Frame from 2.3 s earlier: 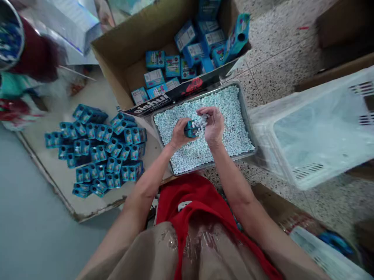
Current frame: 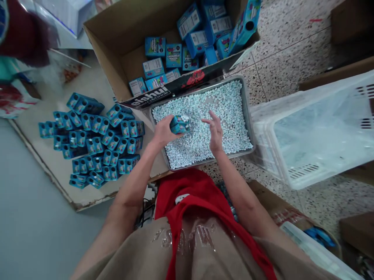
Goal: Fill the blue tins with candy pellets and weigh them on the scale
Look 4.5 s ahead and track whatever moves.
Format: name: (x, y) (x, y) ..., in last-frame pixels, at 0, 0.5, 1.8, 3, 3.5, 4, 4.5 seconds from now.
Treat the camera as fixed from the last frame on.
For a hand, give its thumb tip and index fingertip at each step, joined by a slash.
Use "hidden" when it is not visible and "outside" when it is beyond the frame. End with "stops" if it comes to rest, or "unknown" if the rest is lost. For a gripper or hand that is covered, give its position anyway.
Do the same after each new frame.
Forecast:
pair of blue tins: (179, 124) (189, 130) (185, 137) (143, 145) stops
blue tin: (155, 46) (155, 46) (155, 46) (155, 46) (150, 55) (125, 48) (165, 116)
blue tin: (174, 55) (174, 55) (174, 55) (174, 55) (173, 66) (164, 53) (177, 107)
left hand: (182, 135)/(177, 122) (190, 139)/(185, 128) (187, 151)/(179, 129) (129, 92)/(126, 89) (155, 70)/(149, 49) (138, 60)/(125, 41) (174, 132)/(172, 104)

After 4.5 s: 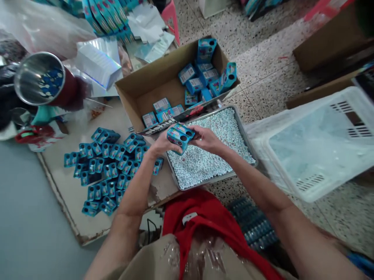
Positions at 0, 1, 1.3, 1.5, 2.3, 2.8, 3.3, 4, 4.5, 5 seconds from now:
blue tin: (177, 140) (177, 150) (187, 147) (192, 146) (190, 140) (182, 157) (192, 150) (184, 154) (182, 151) (188, 152)
blue tin: (186, 132) (179, 147) (189, 144) (194, 142) (193, 138) (183, 151) (193, 145) (181, 148) (180, 145) (186, 146)
left hand: (185, 152)/(182, 130) (179, 157)/(172, 148) unknown
right hand: (187, 146)/(182, 134) (203, 139)/(200, 130) (201, 137)/(200, 131) (197, 136)/(194, 136) (194, 132)/(184, 133) (213, 151)/(220, 144) (215, 133)/(204, 137) (201, 134)/(197, 139) (198, 137)/(198, 135) (199, 134)/(195, 139)

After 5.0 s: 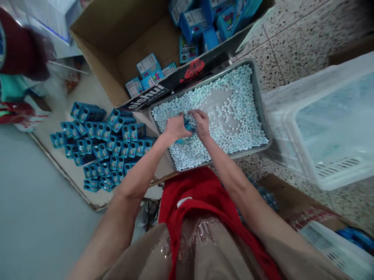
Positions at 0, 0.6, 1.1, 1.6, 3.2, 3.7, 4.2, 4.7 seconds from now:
blue tin: (182, 132) (191, 133) (187, 135) (186, 145) hidden (64, 170) stops
blue tin: (179, 125) (188, 126) (184, 128) (181, 138) hidden (71, 171) stops
blue tin: (153, 80) (153, 80) (153, 80) (153, 80) (153, 80) (151, 90) (149, 50) (178, 69)
blue tin: (148, 65) (148, 65) (148, 65) (148, 65) (148, 65) (148, 65) (150, 70) (126, 56)
right hand: (195, 110)/(190, 115) (223, 105)/(208, 119) (209, 130)/(199, 130) (193, 125)/(196, 121) (154, 91)/(163, 86) (155, 95)/(155, 81) (163, 65)/(163, 46) (185, 81)/(195, 74)

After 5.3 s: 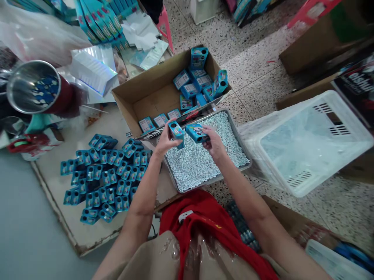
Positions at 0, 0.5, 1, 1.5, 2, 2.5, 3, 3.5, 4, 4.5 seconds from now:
blue tin: (197, 133) (198, 131) (184, 138) (189, 149) (187, 166) (171, 180) (166, 185) (171, 175) (183, 148) (198, 148)
blue tin: (176, 132) (175, 133) (174, 138) (181, 148) (180, 162) (166, 177) (159, 183) (163, 173) (180, 145) (197, 144)
left hand: (182, 141)/(176, 118) (182, 145)/(176, 122) (189, 139)/(170, 128) (179, 150)/(178, 144) (190, 165)/(177, 161) (173, 180)/(165, 177) (170, 187)/(157, 183) (175, 180)/(162, 173) (182, 155)/(178, 144) (197, 151)/(194, 142)
right hand: (203, 129)/(202, 128) (201, 126)/(203, 130) (184, 139)/(187, 148) (189, 148)/(190, 143) (185, 167)/(187, 163) (174, 145)/(173, 142) (184, 154)/(183, 151) (187, 180)/(184, 180) (216, 146)/(221, 137) (202, 140)/(199, 138)

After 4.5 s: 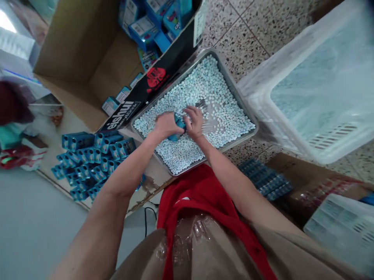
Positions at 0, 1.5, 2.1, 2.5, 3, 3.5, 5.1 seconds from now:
blue tin: (178, 127) (159, 137) (172, 131) (174, 140) (172, 139) (178, 141) (156, 147)
blue tin: (179, 121) (157, 132) (171, 125) (169, 134) (168, 133) (176, 135) (146, 143)
left hand: (181, 130)/(174, 120) (163, 142)/(154, 134) (176, 137)/(168, 126) (180, 144)/(169, 131) (175, 142)/(165, 130) (178, 147)/(173, 137) (159, 152)/(141, 142)
right hand: (182, 115)/(181, 112) (182, 100)/(184, 93) (175, 110)/(174, 116) (174, 113)/(174, 123) (174, 130)/(169, 134) (181, 127)/(180, 126) (189, 131)/(195, 130)

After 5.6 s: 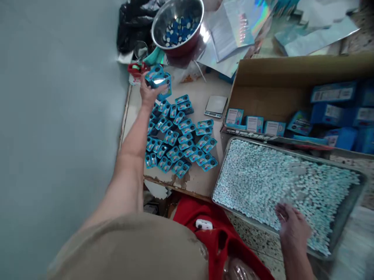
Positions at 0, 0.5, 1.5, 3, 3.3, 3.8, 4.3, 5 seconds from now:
blue tin: (162, 84) (166, 84) (173, 84) stops
blue tin: (155, 75) (159, 76) (167, 78) stops
blue tin: (327, 114) (327, 114) (322, 99) (263, 175) (260, 179) (246, 163) (244, 152) (245, 144)
blue tin: outside outside outside (267, 187) (263, 194) (250, 176) (246, 161) (243, 152)
right hand: (282, 204)/(287, 208) (268, 187)/(271, 190) outside (283, 188)/(277, 173) (275, 196)/(280, 184) (288, 200)/(296, 202) (263, 141)/(260, 135) (260, 151)/(261, 145)

